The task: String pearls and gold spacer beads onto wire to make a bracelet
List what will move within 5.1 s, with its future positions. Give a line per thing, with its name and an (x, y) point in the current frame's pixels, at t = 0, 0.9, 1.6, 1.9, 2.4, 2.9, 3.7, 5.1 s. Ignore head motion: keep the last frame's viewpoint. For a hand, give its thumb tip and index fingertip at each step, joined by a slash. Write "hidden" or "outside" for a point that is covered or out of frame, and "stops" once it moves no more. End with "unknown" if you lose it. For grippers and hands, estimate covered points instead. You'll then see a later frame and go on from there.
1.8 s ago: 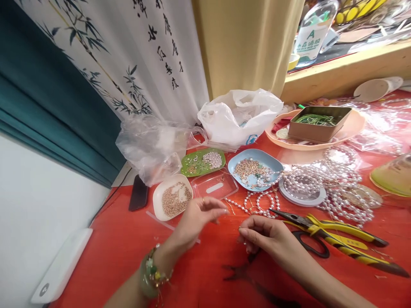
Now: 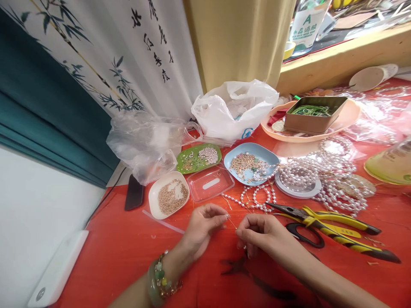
left hand: (229, 217)/(224, 214) (231, 220)/(225, 216) (227, 217)/(224, 214) (229, 218)/(225, 215) (229, 220)/(227, 217) (230, 220)/(227, 217) (230, 222)/(229, 221) (229, 237)/(237, 239)
right hand: (237, 232)/(240, 241) (235, 232)/(240, 241) (234, 229)/(238, 239) (239, 230)/(243, 239) (242, 233)/(242, 241) (242, 233)/(243, 241) (242, 234)/(243, 240) (240, 241)/(238, 247)

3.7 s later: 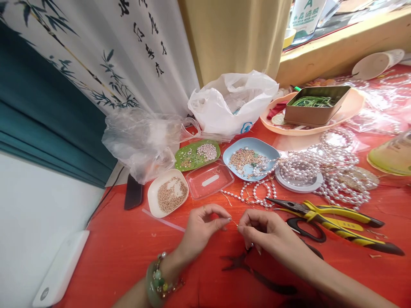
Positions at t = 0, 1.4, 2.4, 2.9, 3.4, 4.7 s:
green plastic dish: (196, 155) (196, 155) (198, 152) (194, 158) (187, 172) (182, 159)
left hand: (230, 219)/(229, 218) (229, 234)/(237, 236) (184, 167)/(188, 172) (177, 176)/(180, 180) (177, 192)/(180, 192) (166, 187)/(164, 193)
right hand: (242, 231)/(243, 237) (241, 238)/(238, 244) (239, 231)/(241, 241) (239, 232)/(242, 243) (237, 234)/(240, 243) (237, 237)/(238, 248)

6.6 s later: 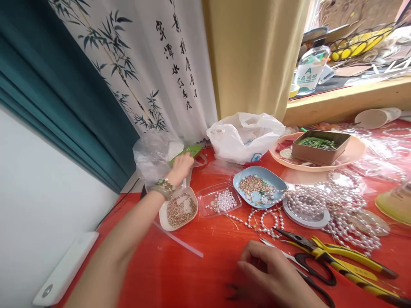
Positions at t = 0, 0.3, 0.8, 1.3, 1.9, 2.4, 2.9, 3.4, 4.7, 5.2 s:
beaded bracelet wire: hidden hidden (252, 248) (254, 239) (252, 246) (250, 249) (247, 251) (247, 254) (244, 268) (247, 270)
green plastic dish: (187, 153) (196, 154) (197, 158) stops
cream dish of gold beads: (179, 209) (179, 209) (179, 209) (179, 209) (179, 209) (177, 202) (179, 219) (182, 226) stops
left hand: (194, 165)/(192, 160) (209, 160)/(207, 156) (209, 191)/(212, 188) (221, 202)/(225, 204) (213, 197)/(218, 192) (194, 210)/(197, 210) (199, 241)/(207, 240) (197, 219)/(200, 222) (231, 239)/(229, 238) (235, 245)/(233, 243)
right hand: (245, 262)/(246, 275) (242, 261)/(244, 274) (248, 237)/(250, 245) (252, 227)/(255, 236) (247, 232)/(252, 244) (245, 237)/(250, 248) (242, 238)/(248, 251) (241, 241)/(248, 253) (238, 263)/(246, 276) (240, 265)/(246, 277)

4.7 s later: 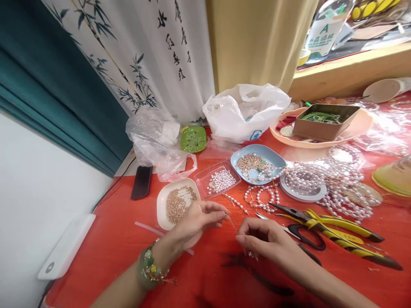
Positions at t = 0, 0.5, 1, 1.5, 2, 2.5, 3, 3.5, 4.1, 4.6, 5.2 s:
beaded bracelet wire: (241, 240) (244, 242) (243, 242) (257, 213) (262, 214) (262, 211) (252, 221) (248, 226) (248, 228) (247, 235) (246, 234)
left hand: (228, 214)/(227, 214) (233, 220)/(231, 218) (234, 222)/(231, 220) (236, 214)/(238, 208) (263, 223)/(269, 227) (267, 229)/(268, 230) (178, 195)/(181, 194) (184, 186)/(189, 186) (193, 184)/(192, 186) (232, 209)/(230, 205) (233, 210)/(232, 210)
right hand: (236, 236)/(243, 247) (237, 238)/(243, 248) (238, 238)/(245, 248) (256, 208)/(257, 216) (261, 200)/(262, 209) (262, 200)/(264, 208) (246, 211)/(250, 217) (240, 218)/(245, 225) (241, 219)/(246, 228) (239, 225)/(246, 237) (240, 225)/(249, 239)

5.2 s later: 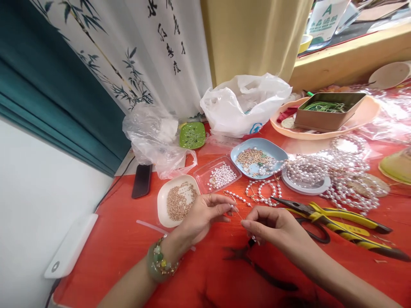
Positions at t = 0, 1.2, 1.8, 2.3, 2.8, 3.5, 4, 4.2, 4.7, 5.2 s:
beaded bracelet wire: (248, 229) (240, 227) (238, 228) (243, 225) stops
left hand: (234, 205)/(233, 205) (178, 234)/(185, 238) (177, 235)/(176, 242) (225, 204)/(222, 202) (234, 202)/(234, 201) (233, 206)/(232, 203) (234, 207)/(232, 205) (233, 206)/(232, 206) stops
right hand: (241, 220)/(250, 234) (236, 222)/(241, 232) (234, 224)/(239, 234) (237, 222)/(243, 232) (241, 220)/(249, 232) (239, 220)/(247, 233) (240, 220)/(248, 234) stops

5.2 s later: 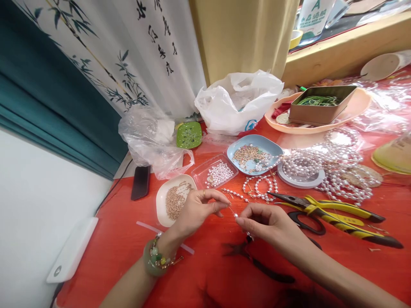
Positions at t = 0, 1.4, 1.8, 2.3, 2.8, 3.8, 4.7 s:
beaded bracelet wire: (241, 222) (239, 220) (240, 218) (242, 216) (243, 216) (238, 219) (233, 147)
left hand: (229, 204)/(228, 205) (207, 173)/(213, 174) (208, 171)/(210, 172) (230, 198)/(230, 196) (231, 200)/(231, 197) (232, 211)/(231, 212) (221, 132)/(232, 137)
right hand: (237, 219)/(242, 230) (235, 216)/(239, 225) (236, 215)/(241, 225) (239, 211)/(246, 224) (239, 212)/(247, 225) (234, 217)/(240, 228) (219, 137)/(224, 144)

